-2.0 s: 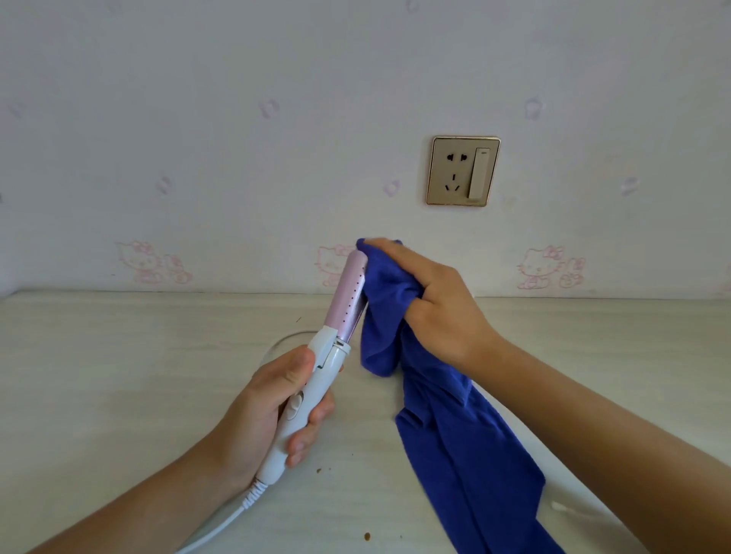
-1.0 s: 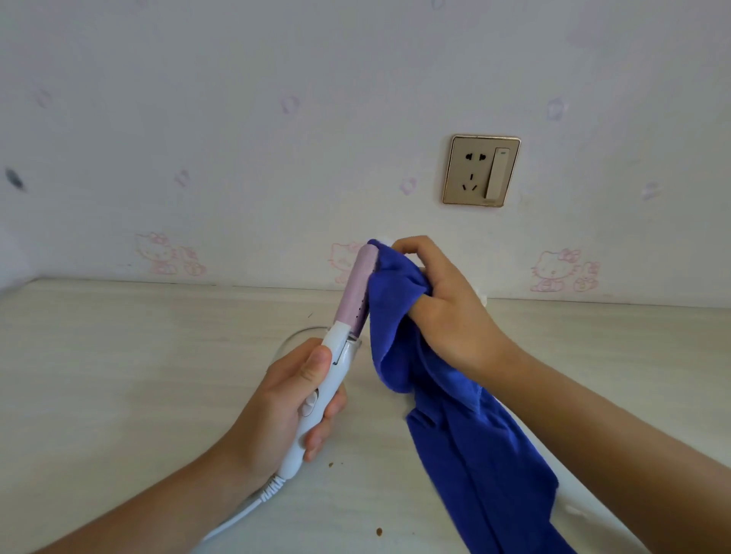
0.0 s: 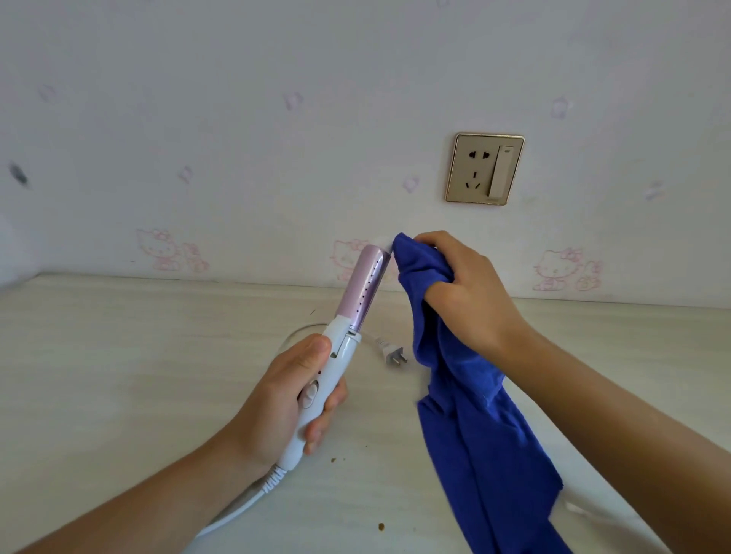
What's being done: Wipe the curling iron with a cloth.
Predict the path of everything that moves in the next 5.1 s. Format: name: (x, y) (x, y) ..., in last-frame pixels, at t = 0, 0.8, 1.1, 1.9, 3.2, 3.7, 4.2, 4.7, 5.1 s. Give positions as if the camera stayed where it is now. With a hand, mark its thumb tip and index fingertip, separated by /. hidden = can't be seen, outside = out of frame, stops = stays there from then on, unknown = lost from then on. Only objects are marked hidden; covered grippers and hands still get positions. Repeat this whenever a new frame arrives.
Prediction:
blue cloth: (468, 400) (464, 392) (467, 393) (459, 401) (462, 399) (461, 400) (464, 419) (463, 423) (465, 413)
left hand: (325, 341)/(354, 356) (332, 346)/(353, 358) (336, 351)/(359, 358) stops
right hand: (423, 282)/(407, 250) (420, 248)/(433, 230) (416, 261)/(405, 233) (396, 278)/(394, 257) (407, 270)/(404, 247) (400, 270)/(395, 247) (390, 297)/(372, 275) (385, 310)/(367, 291) (392, 298)/(375, 281)

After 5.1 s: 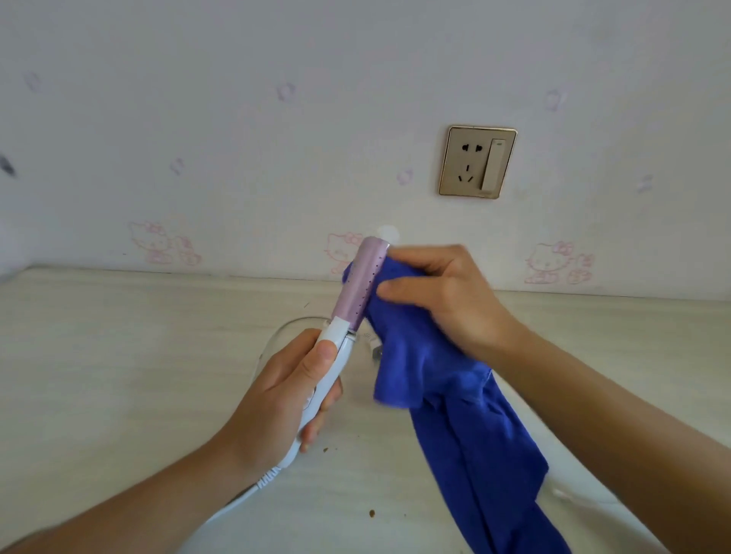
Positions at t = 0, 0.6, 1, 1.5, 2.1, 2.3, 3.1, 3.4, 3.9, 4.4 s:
white and pink curling iron: (335, 345) (328, 345) (335, 345) (299, 319) (301, 312) (312, 317) (331, 328) (339, 327) (331, 314) (341, 326)
blue cloth: (455, 402) (456, 412) (463, 379) (463, 375) (461, 384) (463, 378) (458, 404) (460, 399) (454, 407) (465, 378)
left hand: (327, 345)/(344, 357) (323, 341)/(344, 350) (322, 339)/(346, 350) (291, 297)/(331, 321) (291, 291)/(334, 320) (291, 290)/(343, 322) (323, 329)/(342, 342) (327, 332)/(351, 342) (320, 316)/(343, 335) (328, 323)/(344, 346)
right hand: (384, 290)/(367, 273) (376, 296)/(356, 278) (427, 234)/(421, 203) (429, 234)/(427, 207) (416, 249)/(412, 223) (421, 241)/(418, 214) (372, 295)/(362, 293) (385, 285)/(367, 265) (369, 293)/(357, 276) (415, 245)/(410, 210)

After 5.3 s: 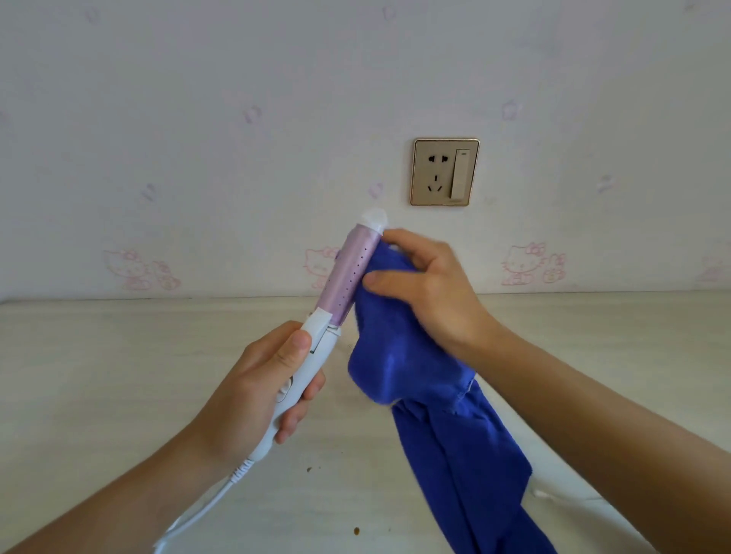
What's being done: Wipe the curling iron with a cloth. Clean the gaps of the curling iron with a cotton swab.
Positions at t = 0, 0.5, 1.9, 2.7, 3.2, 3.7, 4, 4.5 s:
white and pink curling iron: (316, 335) (325, 342) (315, 339) (274, 376) (278, 405) (294, 406) stops
blue cloth: (440, 400) (440, 387) (442, 418) (506, 315) (498, 378) (515, 359) stops
white cotton swab: (573, 499) (573, 499) (573, 499) (573, 499) (573, 499) (573, 499) (582, 493) (594, 471)
left hand: (305, 333)/(327, 354) (316, 340)/(327, 364) (301, 340)/(320, 365) (286, 393)/(287, 373) (310, 438)/(292, 381) (534, 533)/(507, 491) (582, 496)/(570, 485) (590, 472)/(581, 483)
right hand: (367, 281)/(358, 251) (391, 256)/(388, 225) (357, 301)/(345, 276) (486, 210)/(470, 175) (473, 332)/(461, 314) (634, 475)/(624, 473) (625, 496)/(622, 497) (631, 480)/(636, 481)

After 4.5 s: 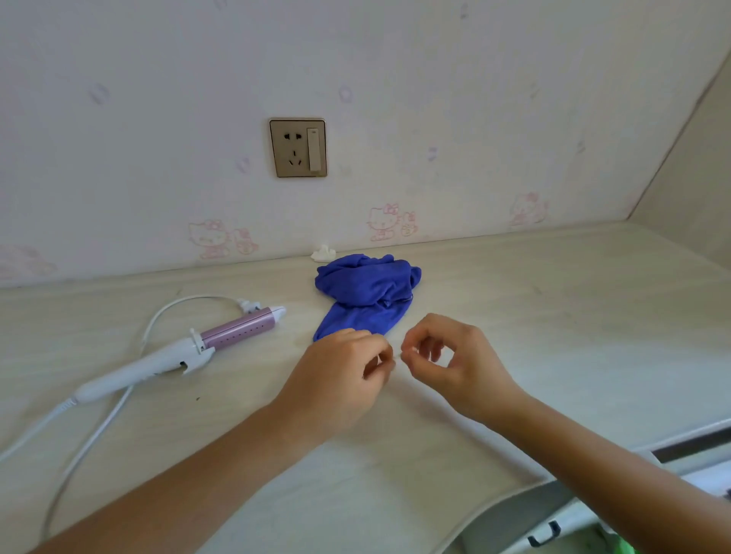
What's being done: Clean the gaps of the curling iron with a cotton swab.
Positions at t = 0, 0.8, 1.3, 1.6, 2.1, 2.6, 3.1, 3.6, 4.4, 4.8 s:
white and pink curling iron: (182, 353) (182, 353) (182, 353) (182, 353) (182, 353) (175, 350) (179, 347) (175, 342) (181, 346) (166, 345)
white cotton swab: (397, 359) (335, 389) (338, 378) (336, 364) (321, 365) (297, 361) (232, 346) (211, 328) (209, 335) (182, 383)
left hand: (389, 358)/(383, 365) (324, 388)/(323, 393) (327, 375)/(315, 383) (328, 360)/(312, 375) (322, 368)/(313, 384) (214, 352)/(204, 343) (180, 311)/(213, 328) (169, 307)/(209, 329) (176, 309)/(213, 330) (169, 305)/(195, 328)
right hand: (407, 356)/(407, 356) (347, 390)/(364, 394) (349, 376)/(379, 382) (346, 362)/(376, 379) (326, 370)/(343, 394) (312, 364)/(312, 382) (238, 344)/(233, 351) (216, 327)/(207, 331) (219, 336)/(211, 338) (193, 373)/(180, 378)

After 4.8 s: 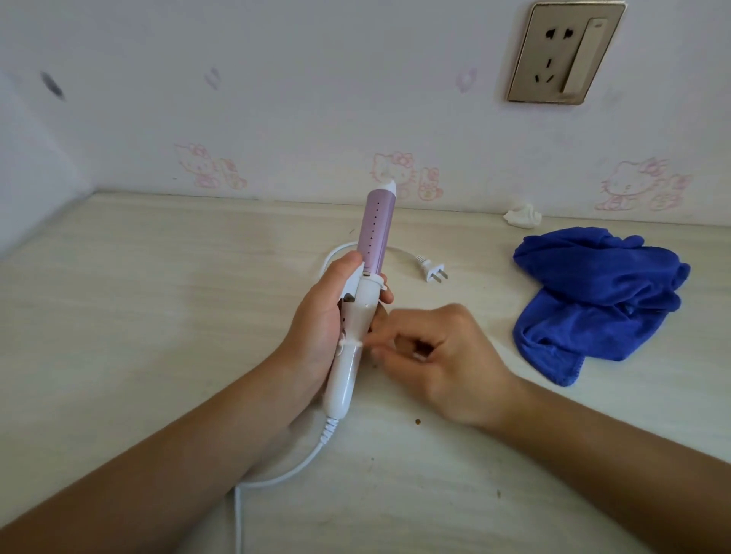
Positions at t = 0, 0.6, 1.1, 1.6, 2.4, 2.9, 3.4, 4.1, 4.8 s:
white and pink curling iron: (362, 303) (364, 305) (364, 310) (362, 310) (370, 326) (373, 327) (370, 325) (362, 310) (364, 310)
white cotton swab: (361, 344) (365, 338) (352, 390) (348, 417) (383, 312) (363, 368) (374, 323) (359, 385) (352, 407)
left hand: (367, 254)/(388, 288) (364, 260)/(391, 291) (360, 263)/(386, 289) (356, 249)/(384, 285) (369, 263)/(400, 296) (375, 271)/(402, 288) (367, 267)/(402, 285) (355, 260)/(384, 275) (358, 260)/(383, 271)
right hand: (382, 342)/(370, 345) (388, 340)/(377, 346) (376, 378)/(361, 385) (371, 405)/(346, 416) (398, 313)/(390, 320) (385, 365)/(368, 373) (392, 322)/(388, 332) (380, 381)/(368, 391) (367, 398)/(359, 406)

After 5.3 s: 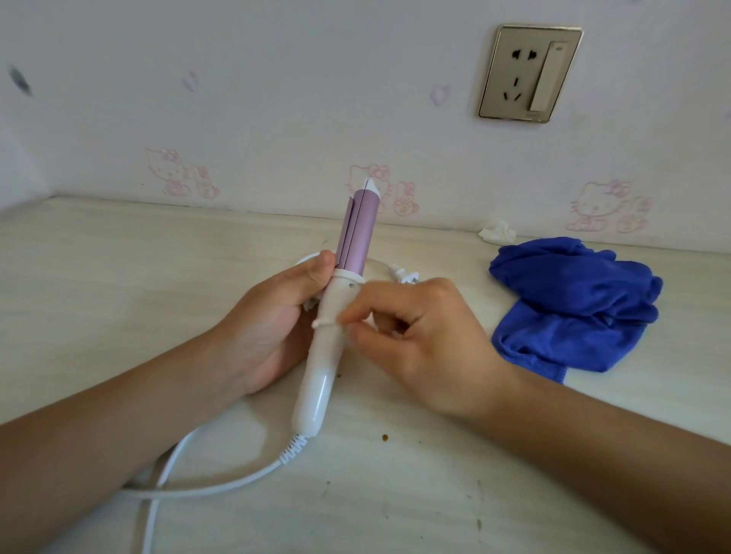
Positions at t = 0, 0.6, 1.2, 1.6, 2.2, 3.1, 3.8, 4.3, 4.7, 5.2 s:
white cotton swab: (333, 322) (356, 298) (362, 298) (358, 299) (325, 343) (325, 340) (332, 331) (314, 378) (317, 376) (336, 323)
left hand: (335, 252)/(364, 279) (346, 264)/(361, 283) (347, 266)/(366, 284) (356, 265)/(361, 286) (348, 261)/(354, 287) (333, 253)/(357, 274) (350, 265)/(365, 277) (344, 270)/(357, 272) (340, 265)/(356, 272) (334, 258)/(361, 267)
right hand: (353, 320)/(347, 328) (372, 300)/(368, 309) (376, 299)/(380, 308) (366, 302)/(370, 311) (347, 342)/(344, 353) (345, 339)/(338, 347) (353, 332)/(345, 341) (336, 375)/(324, 383) (341, 375)/(328, 383) (356, 326)/(350, 335)

